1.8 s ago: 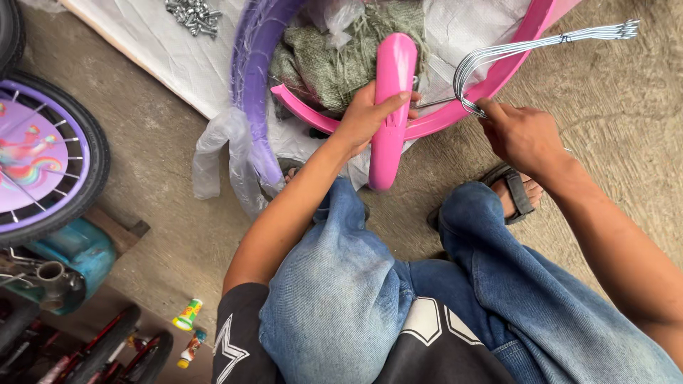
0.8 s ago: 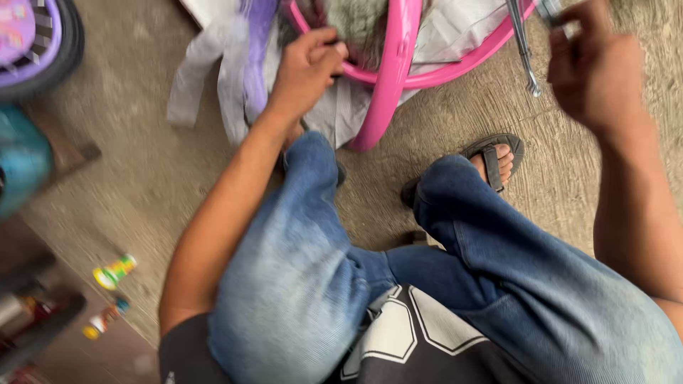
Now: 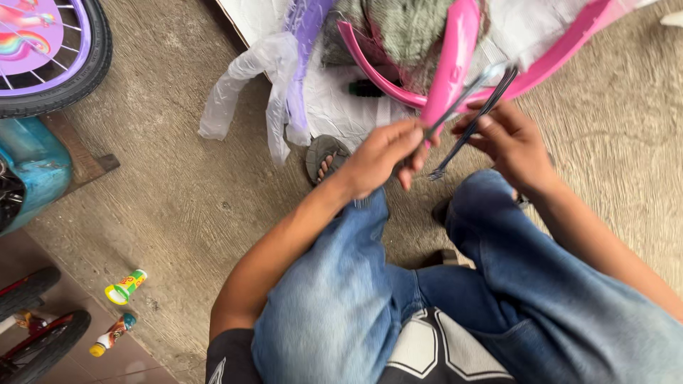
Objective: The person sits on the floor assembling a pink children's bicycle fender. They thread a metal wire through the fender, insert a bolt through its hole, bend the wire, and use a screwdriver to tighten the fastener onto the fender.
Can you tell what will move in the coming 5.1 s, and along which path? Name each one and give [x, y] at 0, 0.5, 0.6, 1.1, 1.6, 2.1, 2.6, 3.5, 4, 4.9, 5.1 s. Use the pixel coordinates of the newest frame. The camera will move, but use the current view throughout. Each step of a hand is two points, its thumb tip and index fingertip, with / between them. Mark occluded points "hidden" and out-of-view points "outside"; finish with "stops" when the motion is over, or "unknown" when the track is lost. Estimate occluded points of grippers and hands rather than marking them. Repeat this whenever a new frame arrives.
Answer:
bundle of U-shaped metal wire stays: [486, 98] [443, 125] [436, 121] [421, 96] [430, 94] [414, 98] [420, 97] [418, 99] [412, 104] [400, 86] [397, 82]
left hand: [420, 131]/[438, 140] [434, 152]/[450, 137] [435, 146]/[446, 136] [439, 131]/[435, 124] [449, 150]/[441, 139] [431, 147]/[444, 149] [443, 143]/[432, 133] [437, 147]/[436, 136] [430, 151]/[434, 149] [421, 132]/[417, 124] [413, 126]/[411, 118]
right hand: [485, 118]/[474, 108] [437, 153]/[423, 142] [450, 147]/[435, 139] [454, 167]/[441, 168] [445, 172]/[434, 160] [445, 164]/[443, 154] [444, 167]/[443, 149] [450, 167]/[450, 146] [448, 165]/[448, 146] [433, 152]/[434, 122] [430, 147]/[430, 114]

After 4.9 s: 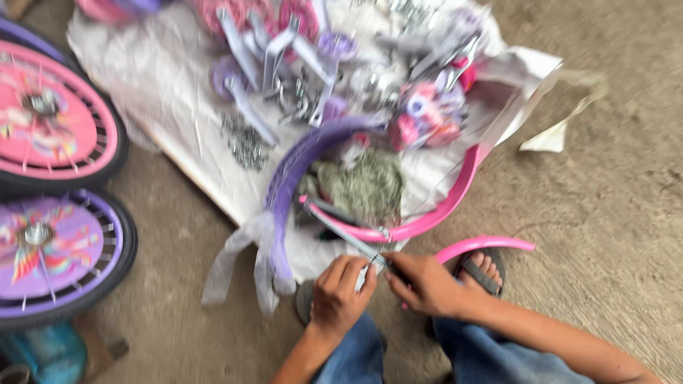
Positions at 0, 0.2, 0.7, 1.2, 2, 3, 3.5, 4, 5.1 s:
bundle of U-shaped metal wire stays: [347, 237] [345, 234] [336, 237] [334, 244] [346, 217] [349, 223] [347, 226] [349, 220] [353, 220]
left hand: [371, 267]/[365, 262] [367, 262]/[362, 258] [353, 255]/[359, 259] [361, 257]/[368, 264] [368, 246]/[361, 241] [380, 261]/[368, 255] [368, 257]/[378, 259] [381, 264]/[363, 251] [384, 262]/[383, 256]
right hand: [390, 279]/[383, 255] [386, 276]/[378, 250] [384, 275]/[373, 253] [389, 276]/[377, 252] [394, 268]/[378, 239] [403, 274]/[389, 245] stops

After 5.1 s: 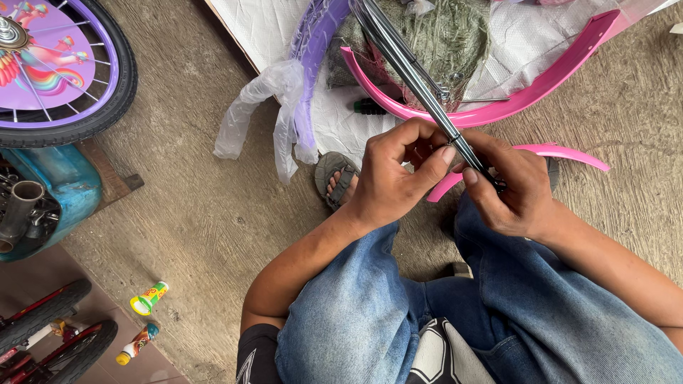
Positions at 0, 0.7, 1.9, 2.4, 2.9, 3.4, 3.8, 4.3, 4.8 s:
bundle of U-shaped metal wire stays: [420, 87] [424, 78] [397, 93] [388, 97] [447, 81] [425, 85] [535, 75] [417, 71] [513, 91]
left hand: [450, 152]/[449, 144] [449, 144]/[442, 131] [408, 130]/[411, 147] [430, 158]/[423, 167] [430, 156]/[421, 153] [445, 138]/[434, 130] [392, 183]/[394, 178] [401, 151]/[414, 140] [445, 176]/[438, 152]
right hand: [468, 170]/[460, 134] [469, 163]/[462, 130] [458, 150]/[445, 122] [457, 159]/[454, 126] [501, 147]/[490, 113] [498, 157]/[484, 110] [577, 144]/[538, 108] [606, 98]/[560, 83] [510, 138]/[528, 120]

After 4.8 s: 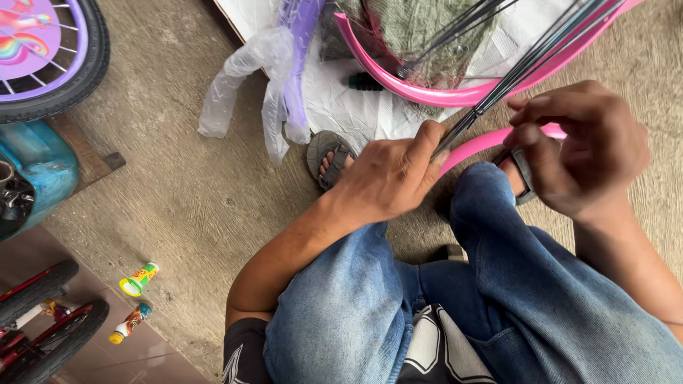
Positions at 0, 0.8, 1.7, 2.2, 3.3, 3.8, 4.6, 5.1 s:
bundle of U-shaped metal wire stays: [525, 66] [501, 73] [539, 76] [513, 69] [520, 78] [517, 82] [522, 81] [551, 105]
left hand: [446, 159]/[439, 132] [417, 146]/[419, 129] [426, 141]/[441, 110] [421, 139]/[430, 109] [430, 146]/[439, 112] [432, 149]/[439, 114] [439, 151]/[443, 122] [445, 162]/[449, 138]
right hand: [520, 119]/[541, 100] [464, 120]/[475, 112] [503, 120]/[491, 123] [477, 113]/[483, 117] [477, 125]/[479, 132] [474, 125]/[487, 127] [549, 103]/[562, 94] [495, 137]/[509, 136]

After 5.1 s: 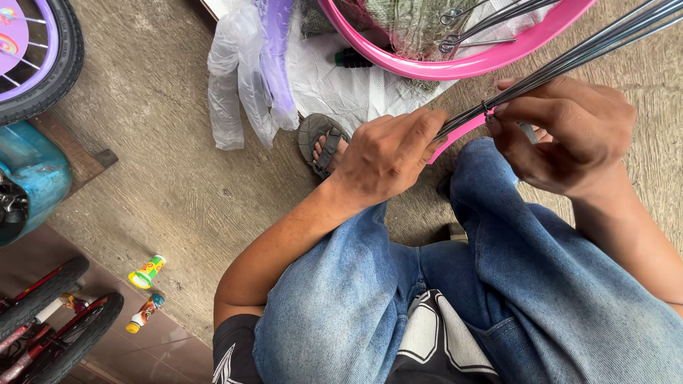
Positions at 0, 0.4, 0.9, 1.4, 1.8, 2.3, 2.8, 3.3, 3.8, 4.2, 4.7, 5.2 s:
bundle of U-shaped metal wire stays: [555, 69] [553, 70] [527, 68] [512, 71] [545, 82] [521, 64] [513, 69] [491, 52] [494, 54] [503, 61] [518, 76] [515, 77]
left hand: [441, 140]/[442, 113] [446, 137]/[444, 107] [449, 124]/[446, 107] [443, 122]/[436, 111] [459, 136]/[450, 124] [445, 132]/[442, 107] [437, 125]/[436, 115] [439, 124]/[435, 115] [445, 130]/[439, 123] [447, 130]/[440, 122] [447, 138]/[446, 128] [447, 138]/[444, 127]
right hand: [493, 110]/[508, 108] [487, 122]/[493, 118] [460, 129]/[464, 123] [462, 134]/[467, 132] [484, 119]/[494, 119] [468, 117]/[474, 110] [445, 140]/[461, 116] [438, 131]/[471, 106] [459, 125]/[479, 106] [472, 110]/[487, 101] [467, 143]/[481, 132] [461, 135]/[471, 145]

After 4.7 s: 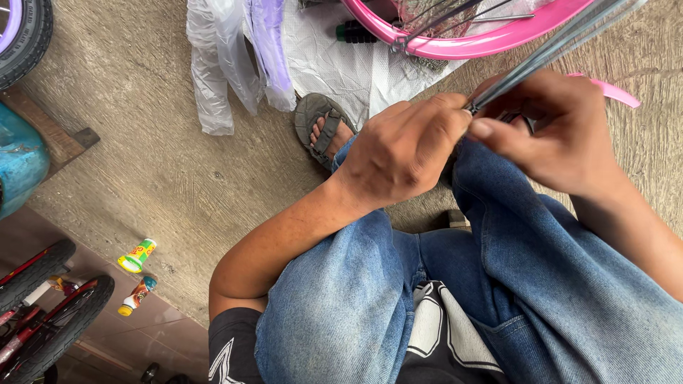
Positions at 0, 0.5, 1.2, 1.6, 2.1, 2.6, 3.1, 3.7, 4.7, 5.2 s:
bundle of U-shaped metal wire stays: [539, 55] [535, 57] [504, 44] [507, 54] [494, 43] [508, 40] [599, 81] [524, 119] [337, 70] [472, 81]
left hand: [457, 123]/[457, 113] [456, 122]/[454, 110] [451, 98]/[438, 95] [448, 94]/[441, 92] [445, 93]/[433, 92] [452, 104]/[450, 87] [454, 140]/[461, 143] [496, 132]/[493, 97] [482, 89]/[483, 54] [452, 87]/[459, 60]
right hand: [476, 128]/[492, 116] [470, 119]/[479, 130] [458, 96]/[462, 108] [464, 104]/[463, 117] [455, 105]/[475, 84] [472, 100]/[491, 89] [506, 134]/[506, 107] [516, 79]/[503, 84] [488, 66]/[494, 46] [489, 72]/[487, 63]

